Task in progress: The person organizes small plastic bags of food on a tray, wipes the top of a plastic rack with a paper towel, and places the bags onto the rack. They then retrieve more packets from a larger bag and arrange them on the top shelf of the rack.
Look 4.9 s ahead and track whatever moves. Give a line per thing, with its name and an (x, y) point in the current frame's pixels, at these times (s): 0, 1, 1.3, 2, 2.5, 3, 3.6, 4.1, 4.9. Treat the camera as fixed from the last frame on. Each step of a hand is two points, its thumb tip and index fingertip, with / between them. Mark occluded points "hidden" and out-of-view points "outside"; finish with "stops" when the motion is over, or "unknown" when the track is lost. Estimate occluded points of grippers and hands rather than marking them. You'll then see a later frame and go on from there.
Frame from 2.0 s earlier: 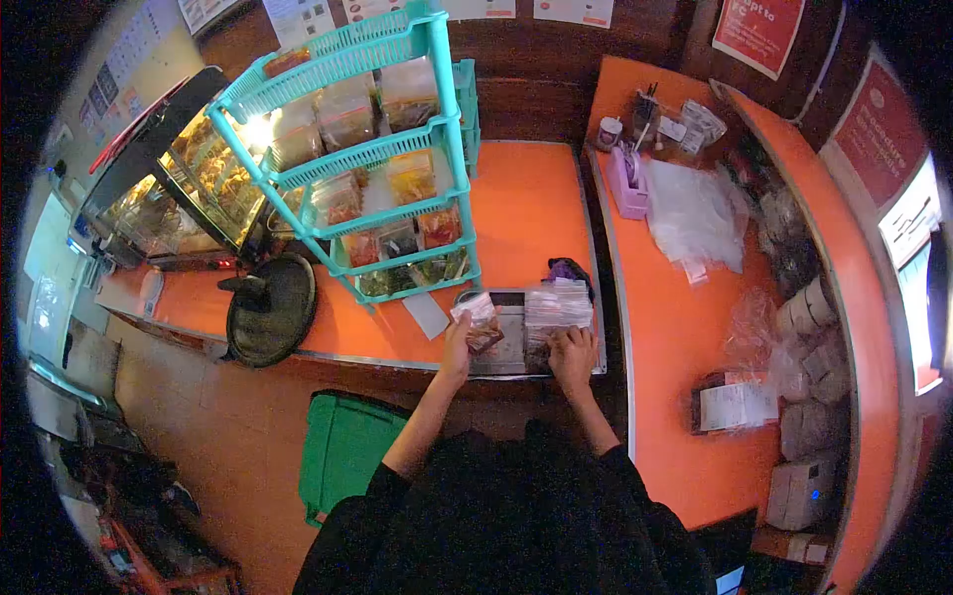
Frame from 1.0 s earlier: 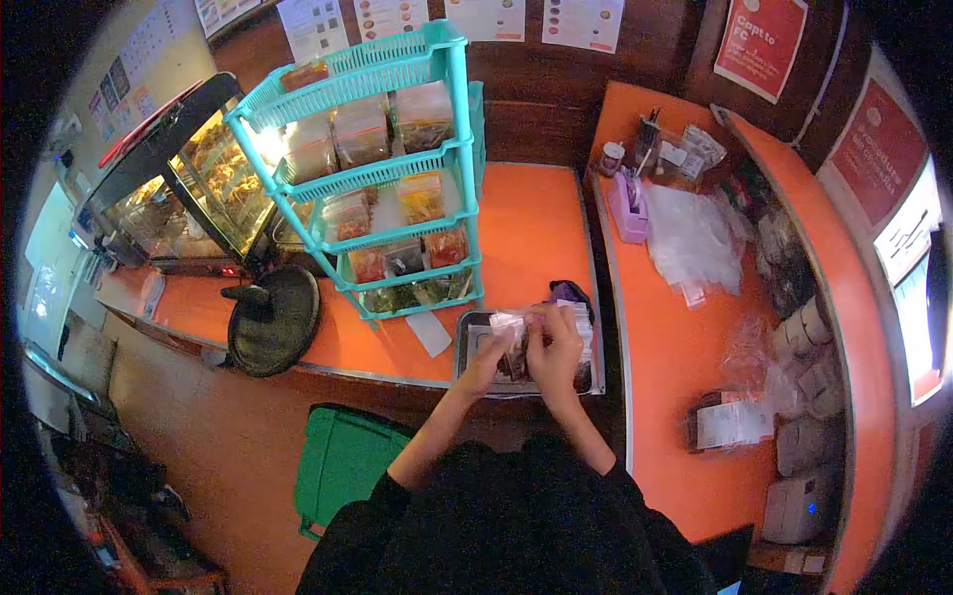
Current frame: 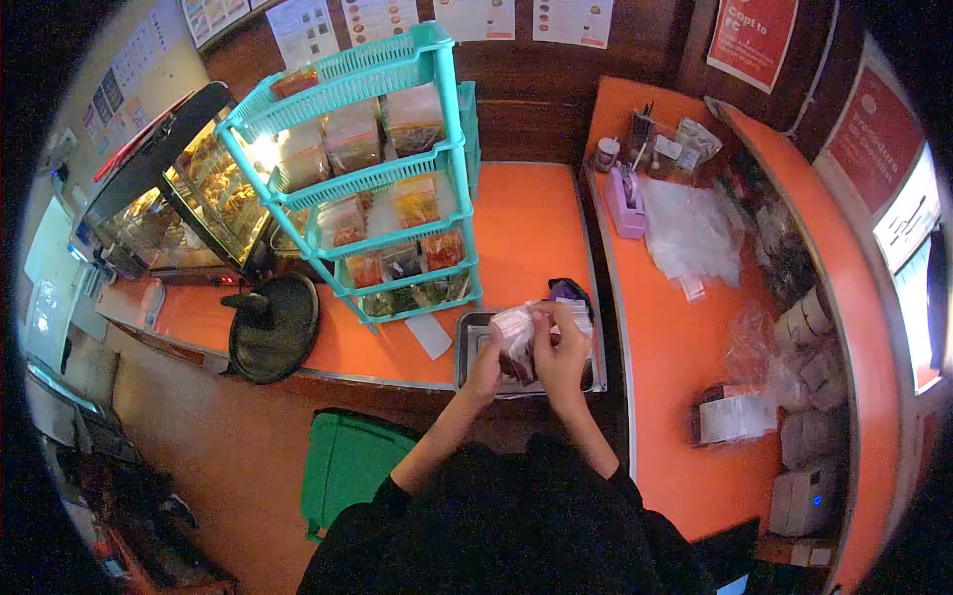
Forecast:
bunch of brown sauce bags: (515, 341) (512, 340) (515, 346) (492, 337) (468, 334) (490, 351) (492, 339) (489, 340) (464, 341)
small brown sauce bag: hidden hidden (548, 333) (585, 325) (551, 346) hidden hidden hidden hidden
left hand: (491, 322)/(521, 317) (503, 330)/(518, 323) (494, 332)/(520, 328) (455, 319)/(500, 306) (448, 321)/(478, 309) (471, 334)/(495, 322) (480, 332)/(497, 321) (476, 333)/(497, 320) (446, 334)/(479, 326)
right hand: (541, 316)/(540, 312) (522, 331)/(531, 324) (535, 324)/(534, 326) (598, 306)/(591, 315) (566, 318)/(562, 326) (508, 322)/(505, 323) (510, 330)/(522, 320) (505, 322)/(514, 319) (502, 308)/(504, 305)

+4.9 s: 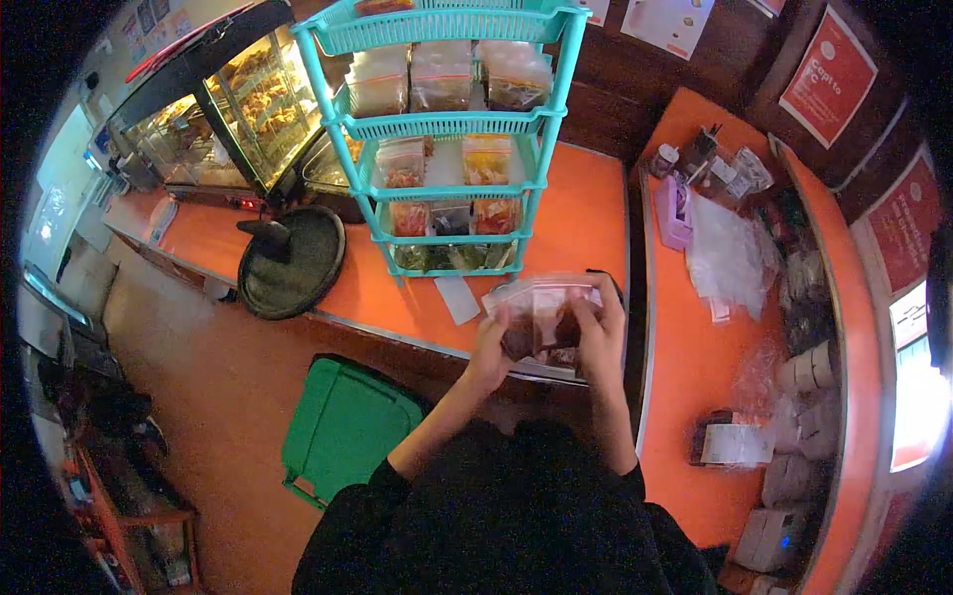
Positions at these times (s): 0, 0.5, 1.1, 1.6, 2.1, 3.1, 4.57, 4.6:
bunch of brown sauce bags: (520, 317) (488, 303) (445, 310) (360, 339) (381, 357) (493, 339) (424, 314) (420, 317)
small brown sauce bag: (573, 311) (598, 317) hidden hidden hidden hidden hidden hidden
loose dark sauce bag: hidden (564, 344) (539, 339) (519, 345) stops
small white tissue: (457, 297) (457, 297) (455, 293) (454, 289) (460, 322) (535, 348) (534, 304) (533, 305)
left hand: (500, 306)/(534, 303) (459, 287)/(488, 259) (411, 300)/(436, 264) (332, 341)/(352, 311) (351, 348)/(373, 329) (493, 317)/(507, 335) (405, 305)/(424, 295) (402, 309)/(420, 300)
right hand: (571, 292)/(572, 289) (616, 298)/(613, 307) (542, 336)/(540, 326) (454, 315)/(445, 306) (464, 323)/(458, 314) (541, 367)/(537, 360) (518, 336)/(506, 325) (516, 343)/(503, 332)

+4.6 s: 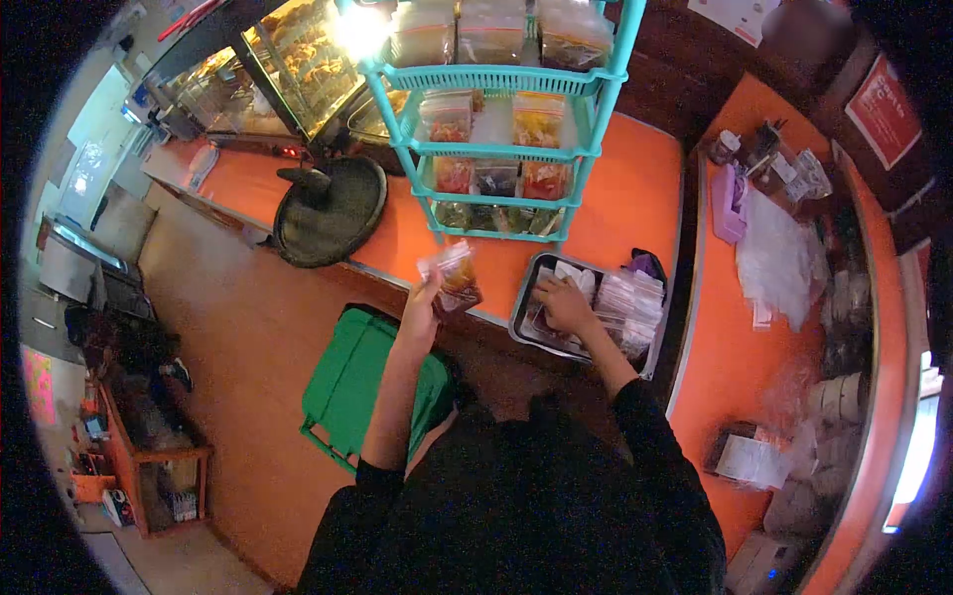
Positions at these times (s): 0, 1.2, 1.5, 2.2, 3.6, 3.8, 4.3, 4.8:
bunch of brown sauce bags: (453, 278) hidden hidden (405, 426) (488, 370) (482, 346) (496, 286) (482, 107)
loose dark sauce bag: (545, 323) (585, 319) (575, 319) hidden hidden hidden hidden hidden
small white tissue: (573, 278) (549, 287) (549, 287) (572, 274) (547, 315) (551, 299) (548, 321) (548, 321)
green trash bin lid: (366, 387) (365, 392) (359, 392) (341, 390) (357, 390) stops
left hand: (434, 268)/(455, 261) (467, 377)/(458, 375) (452, 382)/(445, 376) (403, 429)/(398, 429) (488, 371)/(500, 362) (474, 338)/(490, 343) (480, 277)/(500, 261) (485, 116)/(471, 83)
right hand: (551, 315)/(539, 302) (593, 307)/(598, 308) (563, 317)/(565, 318) (552, 292)/(555, 277) (547, 319)/(546, 312) (549, 300)/(552, 299) (521, 270)/(523, 254) (511, 85)/(510, 72)

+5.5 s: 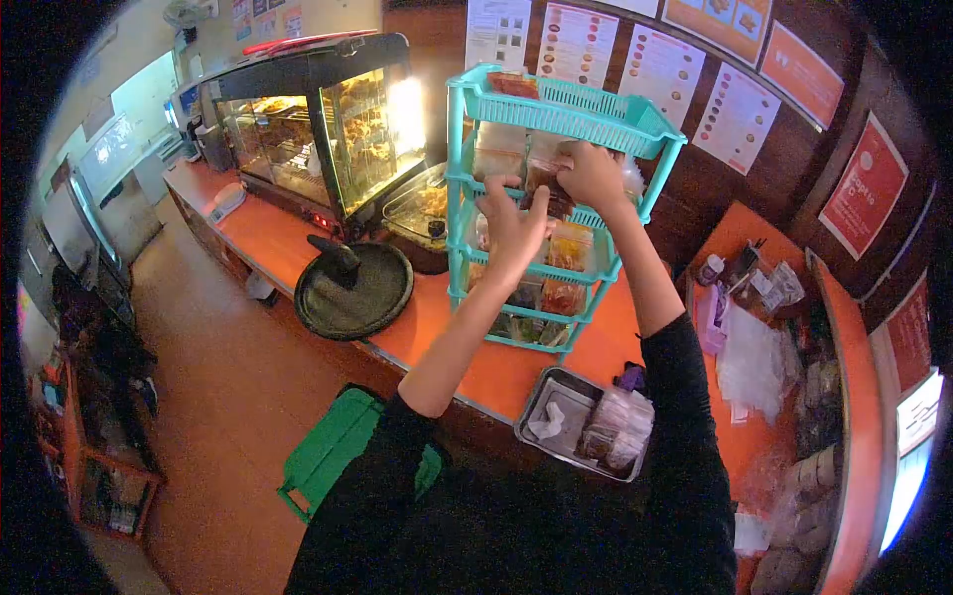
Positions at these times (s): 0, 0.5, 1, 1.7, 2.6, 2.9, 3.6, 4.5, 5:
left hand: (543, 189)/(520, 183) (554, 207)/(549, 189) (578, 206)/(560, 197) (548, 145)/(540, 155) (550, 192)/(552, 190) (559, 180)/(557, 170) (556, 159)/(549, 146) (491, 219)/(489, 210) (492, 201)/(497, 207)
right hand: (566, 170)/(562, 159) (557, 159)/(560, 146) (562, 161)/(561, 145) (577, 176)/(577, 176) (578, 123)/(546, 135) (576, 121)/(546, 139) (574, 156)/(587, 138) (509, 224)/(511, 217) (506, 226)/(512, 214)

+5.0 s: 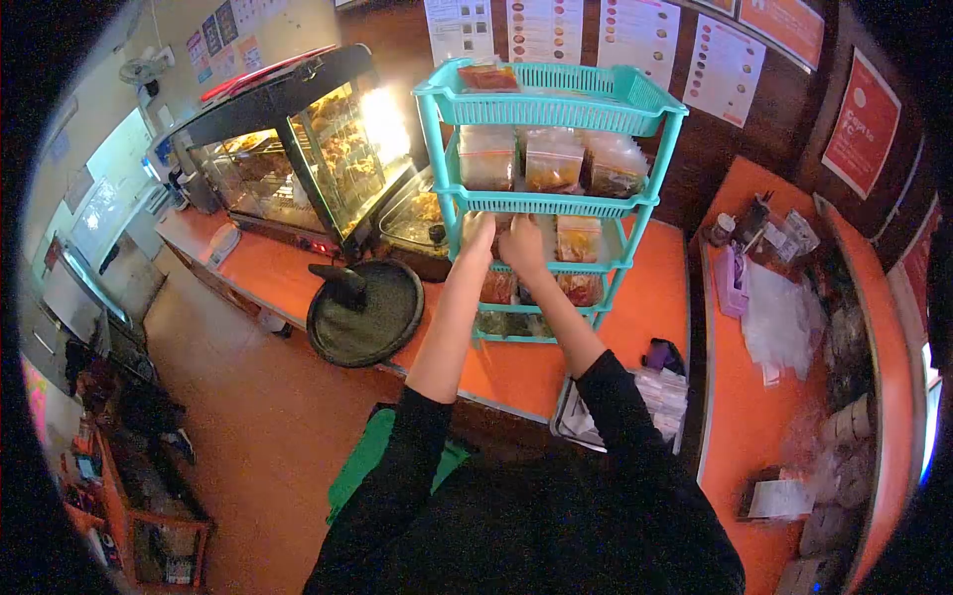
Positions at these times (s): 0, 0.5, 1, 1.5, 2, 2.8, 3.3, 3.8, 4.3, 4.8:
small white tissue: hidden hidden hidden (591, 412) (584, 375) (607, 380) stops
red sauce packet: (488, 77) (488, 77) (488, 77) (488, 77) (488, 77) (488, 77) (483, 78) (494, 71) outside (345, 81)
dark sauce packets: hidden hidden hidden hidden hidden (494, 91) (494, 91) (494, 91) (484, 95) (482, 70)
left hand: (489, 203)/(495, 207) (496, 194)/(488, 198) (489, 189)/(495, 195) (558, 394)/(560, 374) (561, 409)/(563, 405) (396, 271)/(399, 264) (469, 68)/(471, 55) (496, 54)/(484, 45) outside (327, 77)/(344, 66)
right hand: (507, 228)/(512, 213) (508, 211)/(523, 201) (505, 200)/(511, 197) (591, 421)/(592, 409) (585, 389)/(584, 380) (655, 301)/(660, 317) (488, 76)/(504, 48) (501, 65)/(510, 40) (498, 108)/(485, 93) (480, 83)/(470, 71)

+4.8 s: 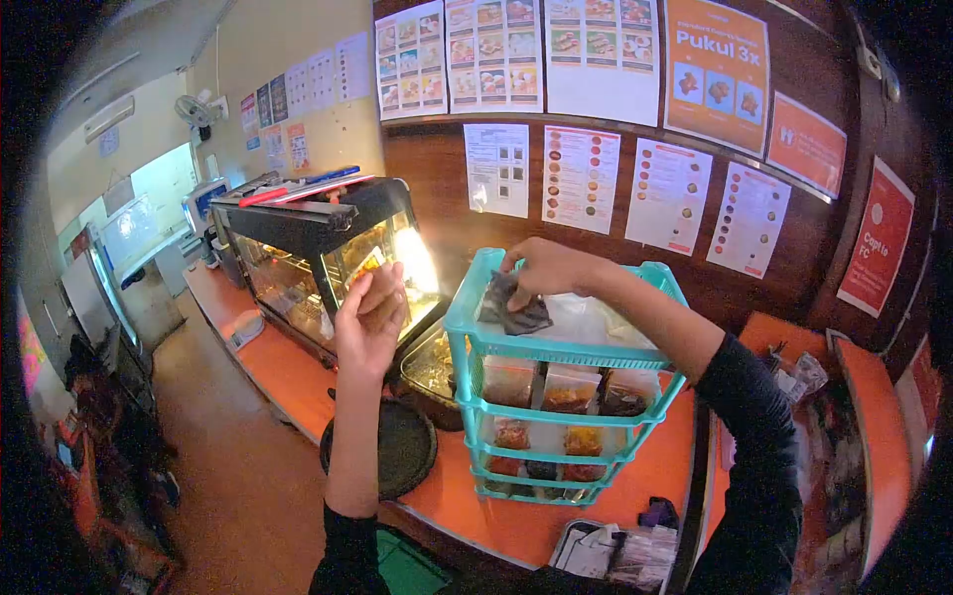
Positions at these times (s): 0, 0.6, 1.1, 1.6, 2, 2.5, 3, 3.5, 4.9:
red sauce packet: (378, 287) (494, 238) (431, 455) (447, 489) (455, 493) stops
dark sauce packets: (514, 305) (503, 216) (437, 449) (451, 484) stops
large stained paper towel: (584, 320) (561, 289) (574, 287) (586, 289) (609, 293) (628, 304) (507, 297) (628, 307) (539, 334)
left hand: (360, 278)/(377, 266) (511, 238)/(521, 229) (430, 453)/(433, 450) (460, 490)/(445, 472) (440, 414)/(407, 388) (497, 335)/(469, 324) (494, 335)/(465, 323) (496, 334)/(465, 321) (501, 347)/(471, 318)
right hand: (511, 314)/(502, 285) (515, 214)/(509, 217) (573, 279)/(553, 275) (604, 332)/(581, 306) (630, 301)/(616, 283) (629, 334)/(635, 314) (524, 304)/(503, 295) (621, 307)/(628, 299) (552, 342)/(546, 345)

